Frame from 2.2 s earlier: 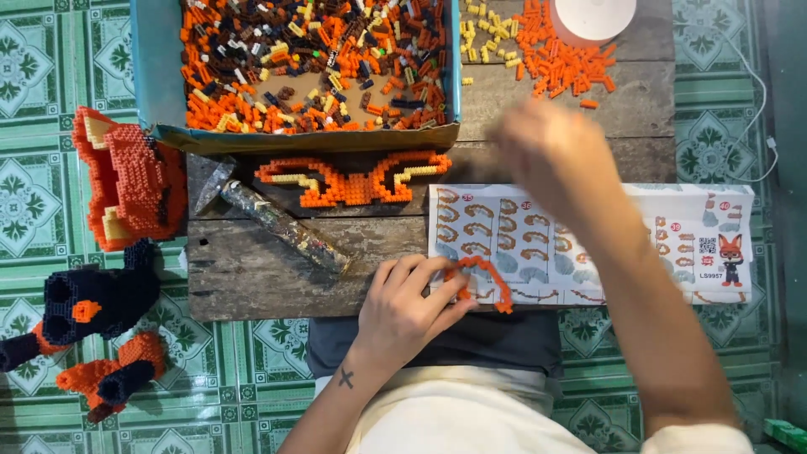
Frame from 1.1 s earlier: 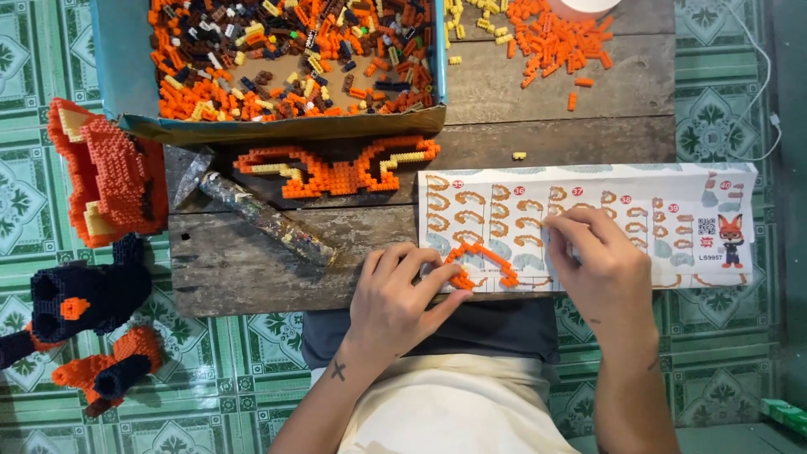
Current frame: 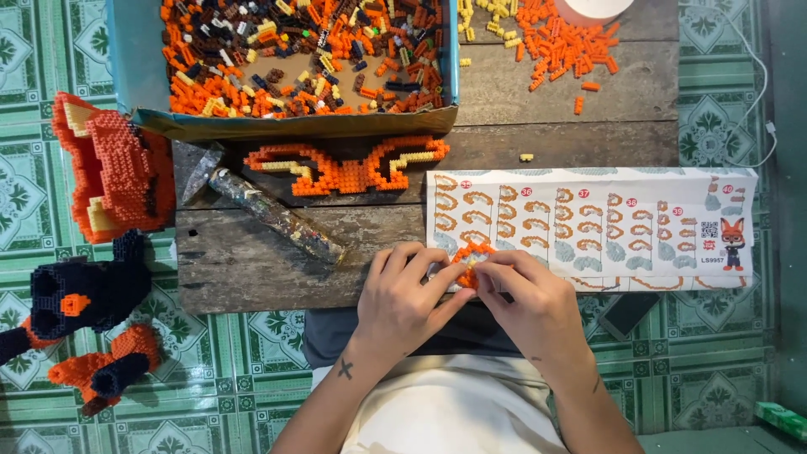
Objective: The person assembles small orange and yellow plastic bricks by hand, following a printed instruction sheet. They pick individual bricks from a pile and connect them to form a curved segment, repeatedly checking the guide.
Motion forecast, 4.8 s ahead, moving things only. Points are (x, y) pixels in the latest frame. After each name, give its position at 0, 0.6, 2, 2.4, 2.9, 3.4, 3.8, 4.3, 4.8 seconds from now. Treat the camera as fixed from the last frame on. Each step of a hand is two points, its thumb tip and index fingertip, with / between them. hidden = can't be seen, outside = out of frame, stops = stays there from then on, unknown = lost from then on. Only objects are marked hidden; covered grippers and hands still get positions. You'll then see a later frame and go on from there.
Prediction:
curved orange brick segment: (472, 260) (488, 259) (479, 264) (483, 266) (477, 263) (475, 264) (472, 264) (471, 262) (484, 266)
left hand: (467, 289)/(457, 268) (474, 291)/(470, 265) (455, 287)/(462, 261) (459, 286)/(468, 262) (467, 285)/(471, 264) (463, 284)/(468, 263) (463, 283)/(466, 264) (460, 288)/(467, 263) (471, 293)/(474, 262)
right hand: (483, 284)/(480, 267) (522, 193)/(520, 181) (538, 219)/(537, 207) (551, 259)/(546, 245) (495, 283)/(495, 285) (483, 281)/(487, 282) (486, 283)/(487, 284) (492, 293)/(491, 284) (521, 56)/(526, 48)

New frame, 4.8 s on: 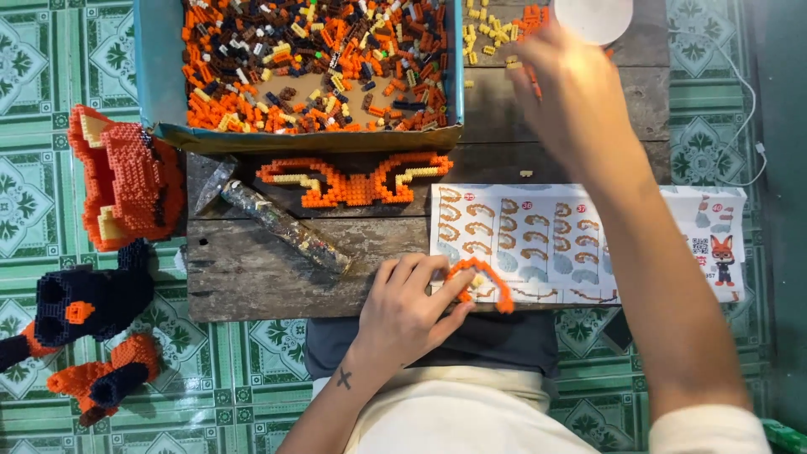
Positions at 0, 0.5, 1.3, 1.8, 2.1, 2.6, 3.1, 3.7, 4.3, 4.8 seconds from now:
right hand: (513, 77)/(518, 69) (507, 36)/(502, 33) (565, 262)/(562, 249) (506, 293)/(508, 284) (487, 290)/(488, 281) (487, 293)/(485, 282) (527, 215)/(516, 207) (539, 229)/(532, 225) (520, 278)/(519, 277) (496, 282)/(493, 283)

